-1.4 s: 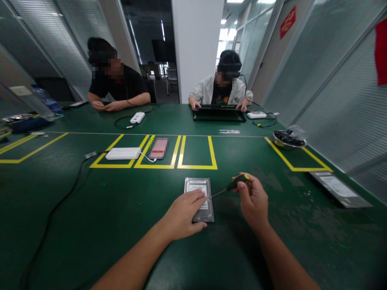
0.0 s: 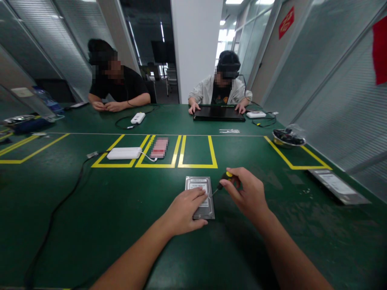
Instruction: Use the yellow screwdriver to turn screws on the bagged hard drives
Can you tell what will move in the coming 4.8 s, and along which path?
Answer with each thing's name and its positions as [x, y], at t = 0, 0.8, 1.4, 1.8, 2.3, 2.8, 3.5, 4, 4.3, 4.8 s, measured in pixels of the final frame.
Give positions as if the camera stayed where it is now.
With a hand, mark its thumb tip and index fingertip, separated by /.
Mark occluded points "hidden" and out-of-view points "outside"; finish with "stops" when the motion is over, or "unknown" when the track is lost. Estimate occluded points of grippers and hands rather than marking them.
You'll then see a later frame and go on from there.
right hand: [222, 181]/[226, 173] [218, 181]/[215, 170] [224, 180]/[221, 173] stops

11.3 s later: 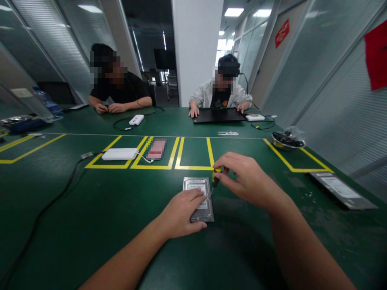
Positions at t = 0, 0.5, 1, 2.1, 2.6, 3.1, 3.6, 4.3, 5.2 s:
yellow and black screwdriver: [215, 180] [215, 180] [215, 180] [215, 179] [215, 178] hidden [235, 185] [237, 181] [243, 182]
right hand: [218, 174]/[215, 173] [217, 175]/[214, 170] [217, 175]/[213, 172] [218, 175]/[214, 171] [214, 181]/[212, 173] [235, 172]/[240, 168] [238, 180]/[241, 178] [241, 188]/[244, 186] [247, 187]/[250, 182]

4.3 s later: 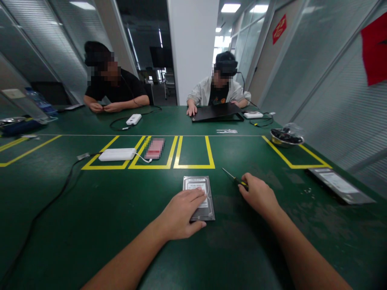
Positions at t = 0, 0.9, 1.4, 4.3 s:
yellow and black screwdriver: [237, 180] [243, 180] [245, 184] [245, 184]
left hand: [203, 225]/[210, 196] [210, 224]/[213, 195] stops

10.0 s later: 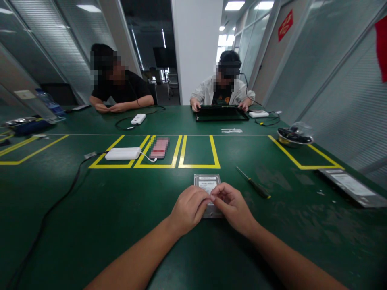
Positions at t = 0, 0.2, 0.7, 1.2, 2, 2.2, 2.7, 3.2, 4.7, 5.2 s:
small silver screw: hidden hidden hidden hidden [210, 198] [205, 195] [197, 206] [196, 216] hidden hidden
left hand: [208, 202]/[212, 199] [208, 202]/[212, 199] [208, 201]/[213, 200] [209, 199]/[212, 199] [207, 197]/[208, 199] [204, 195]/[204, 196] [196, 206]/[198, 207] [195, 215]/[197, 218] [194, 218]/[197, 220] [193, 219]/[196, 220]
right hand: [211, 196]/[213, 196] [212, 196]/[215, 196] [213, 197]/[216, 197] [213, 197]/[217, 195] [211, 200]/[216, 199] [209, 202]/[214, 201] [209, 203]/[212, 203] [209, 203]/[212, 204] [221, 191]/[222, 193] [253, 186]/[255, 185]

